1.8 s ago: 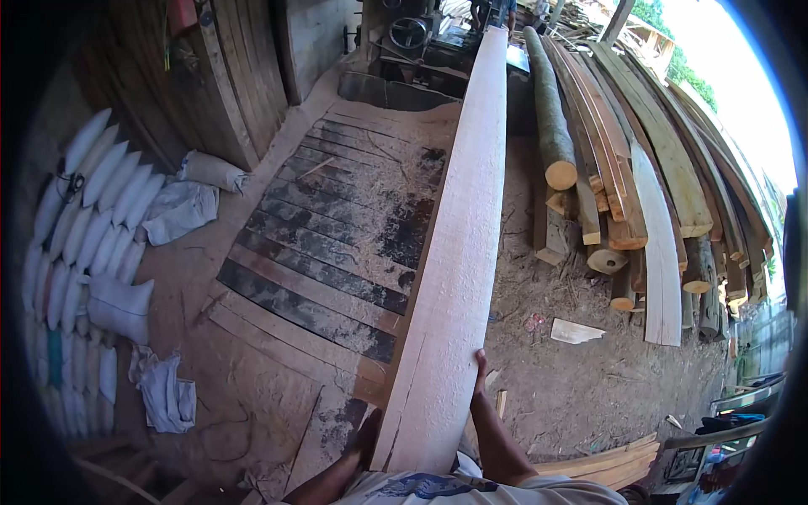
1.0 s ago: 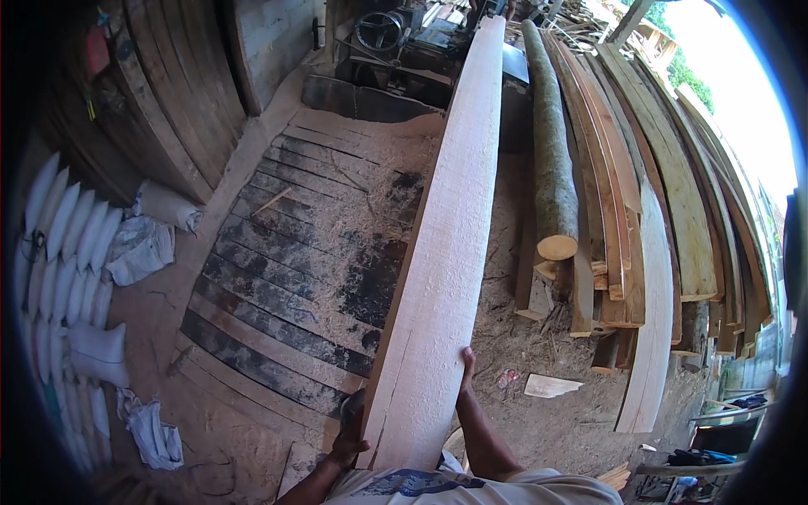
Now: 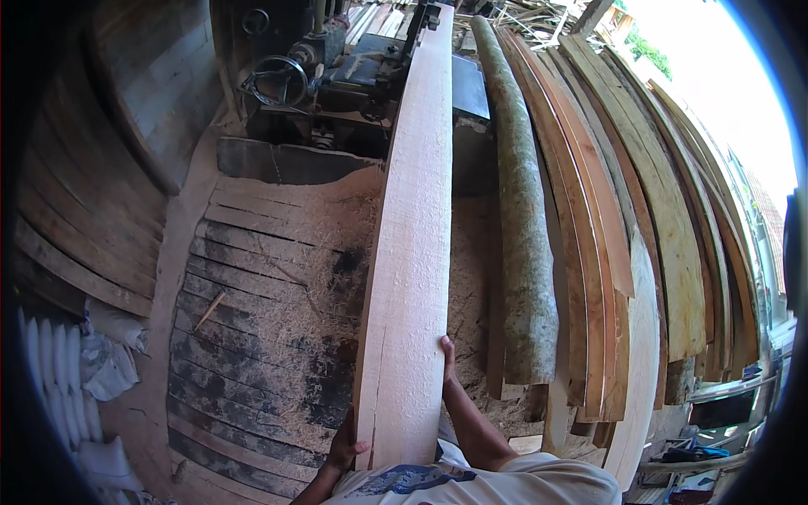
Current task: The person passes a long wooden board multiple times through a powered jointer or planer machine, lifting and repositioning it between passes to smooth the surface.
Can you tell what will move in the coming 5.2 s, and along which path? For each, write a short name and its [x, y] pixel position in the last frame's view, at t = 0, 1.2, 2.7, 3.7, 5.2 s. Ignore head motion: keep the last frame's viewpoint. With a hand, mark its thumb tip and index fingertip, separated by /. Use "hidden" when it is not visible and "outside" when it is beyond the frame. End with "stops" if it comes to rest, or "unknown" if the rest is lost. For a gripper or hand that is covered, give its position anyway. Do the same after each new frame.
long pale wooden board: [412, 234] [428, 78] [432, 53] [437, 33] [437, 92]
left hand: [367, 447]/[359, 407] [390, 201]/[382, 196] [411, 109]/[402, 116] [353, 176]/[344, 187] [427, 133]/[416, 143]
right hand: [444, 337]/[424, 336] [450, 146]/[434, 160] [445, 94]/[445, 101] [476, 211]/[478, 213] [474, 356]/[476, 353]

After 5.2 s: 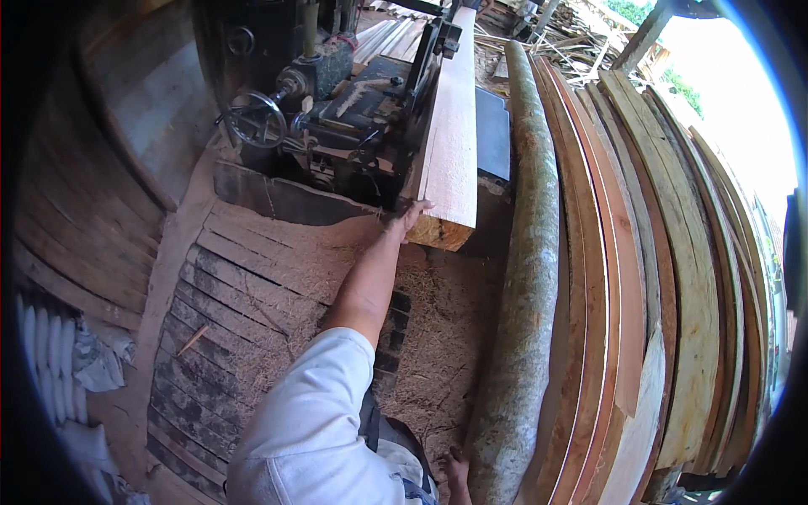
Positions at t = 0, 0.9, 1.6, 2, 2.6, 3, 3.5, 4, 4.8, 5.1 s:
long pale wooden board: [451, 139] [343, 454] outside outside hidden hidden hidden outside outside outside
left hand: [423, 203]/[412, 209] outside outside outside unknown
right hand: [442, 451]/[447, 445] outside/[346, 502] outside outside unknown

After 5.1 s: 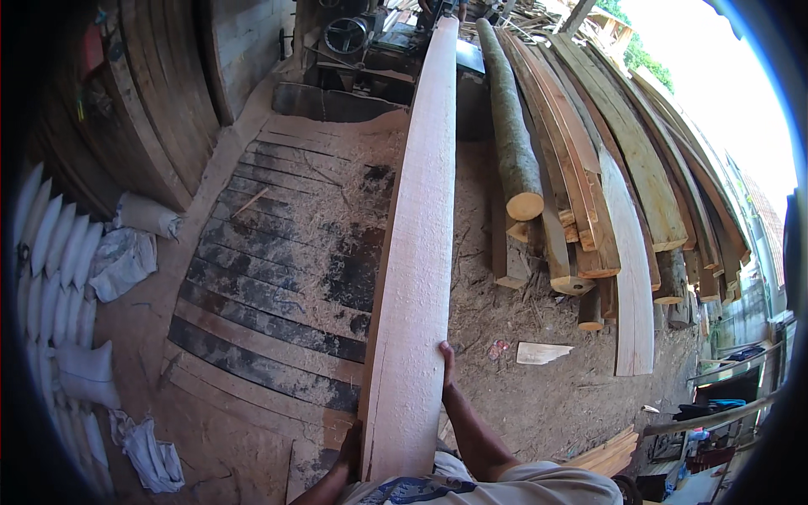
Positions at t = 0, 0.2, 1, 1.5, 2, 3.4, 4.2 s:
long pale wooden board: [418, 246] [425, 201] [438, 80] [438, 55] [442, 35] [447, 12] [450, 24]
left hand: [356, 423]/[376, 425] [362, 402]/[368, 397] [397, 256]/[385, 244] [408, 177]/[396, 179] [417, 124]/[405, 127] [428, 70]/[419, 70] [424, 83]/[419, 87]
right hand: [442, 344]/[426, 342] [447, 309]/[428, 311] [452, 177]/[438, 193] [453, 132]/[439, 149] [454, 101]/[442, 113] [454, 69]/[451, 75] [449, 55]/[454, 57]

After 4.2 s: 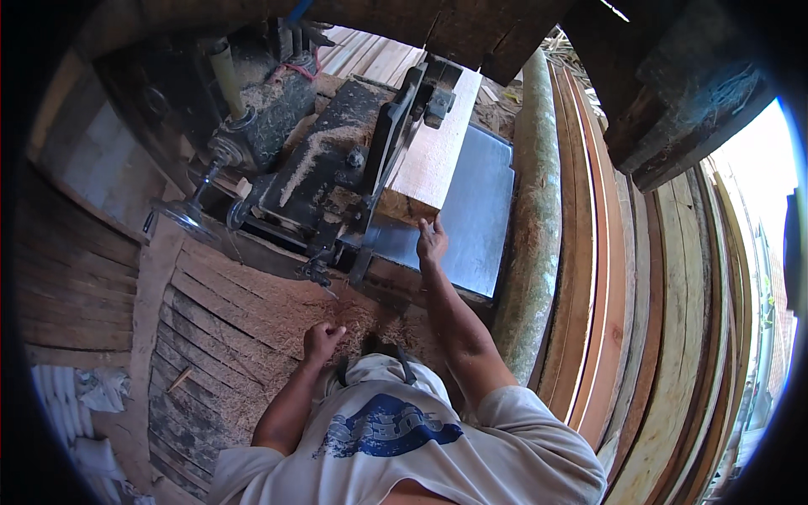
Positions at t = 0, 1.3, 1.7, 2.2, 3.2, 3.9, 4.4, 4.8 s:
long pale wooden board: [433, 145] [448, 114] [448, 114] [448, 114] [343, 495] outside outside outside
left hand: [343, 330]/[334, 334] [300, 391]/[287, 392] [307, 374]/[291, 373] [350, 293]/[345, 287] outside outside outside outside
right hand: [422, 220]/[437, 214] [390, 450]/[403, 443] [398, 463]/[409, 457] [378, 496]/[387, 492] outside/[357, 489] outside outside outside

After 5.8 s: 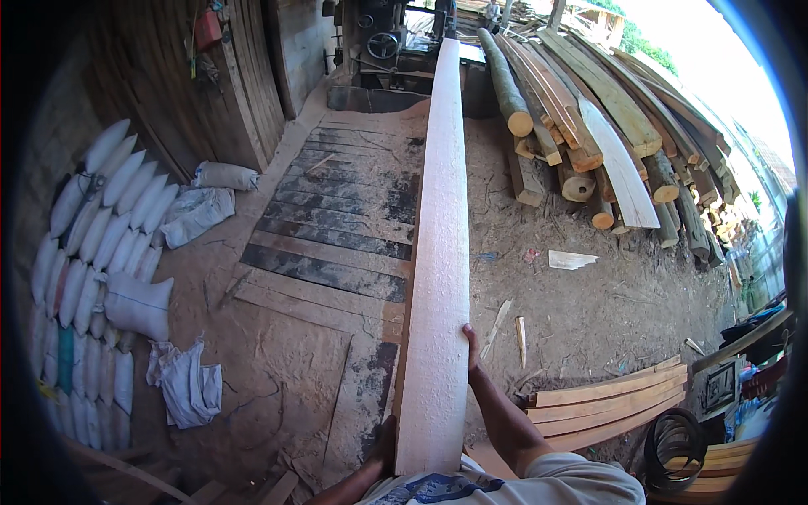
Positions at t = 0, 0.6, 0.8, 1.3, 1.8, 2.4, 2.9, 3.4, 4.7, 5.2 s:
long pale wooden board: [441, 246] [447, 229] [447, 216] [449, 190] [450, 159] [449, 123] [451, 106] [451, 93] [452, 77] [451, 66]
left hand: [389, 420]/[409, 424] [391, 396]/[407, 400] [396, 379]/[409, 384] [413, 325]/[418, 330] [417, 264]/[433, 273] [439, 180]/[424, 173] [441, 142]/[428, 143] [440, 110]/[433, 117] [442, 71]/[438, 77] [443, 64]/[437, 67]
right hand: [467, 325]/[444, 327] [473, 297]/[452, 304] [473, 279]/[453, 289] [474, 225]/[457, 239] [471, 182]/[457, 196] [467, 133]/[455, 147] [464, 110]/[456, 124] [461, 93]/[454, 105] [461, 61]/[455, 69] [460, 62]/[458, 68]

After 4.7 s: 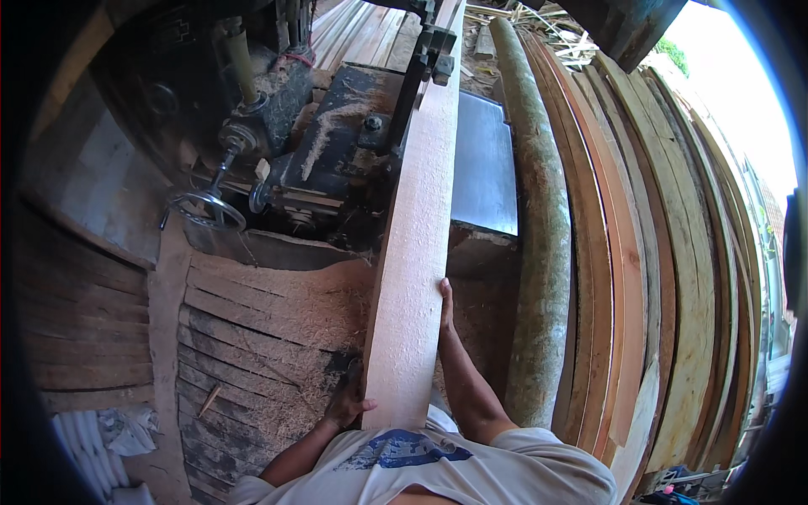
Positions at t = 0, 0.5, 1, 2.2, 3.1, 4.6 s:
long pale wooden board: [419, 221] [421, 178] [422, 150] [429, 79] [429, 79] outside
left hand: [375, 405]/[366, 365] [382, 342]/[365, 319] [393, 236]/[373, 243] [302, 359]/[298, 371] [366, 340]/[358, 343] outside
right hand: [446, 280]/[424, 276] [441, 295]/[435, 281] [438, 240]/[442, 232] [461, 369]/[467, 365] [445, 460]/[445, 455] outside

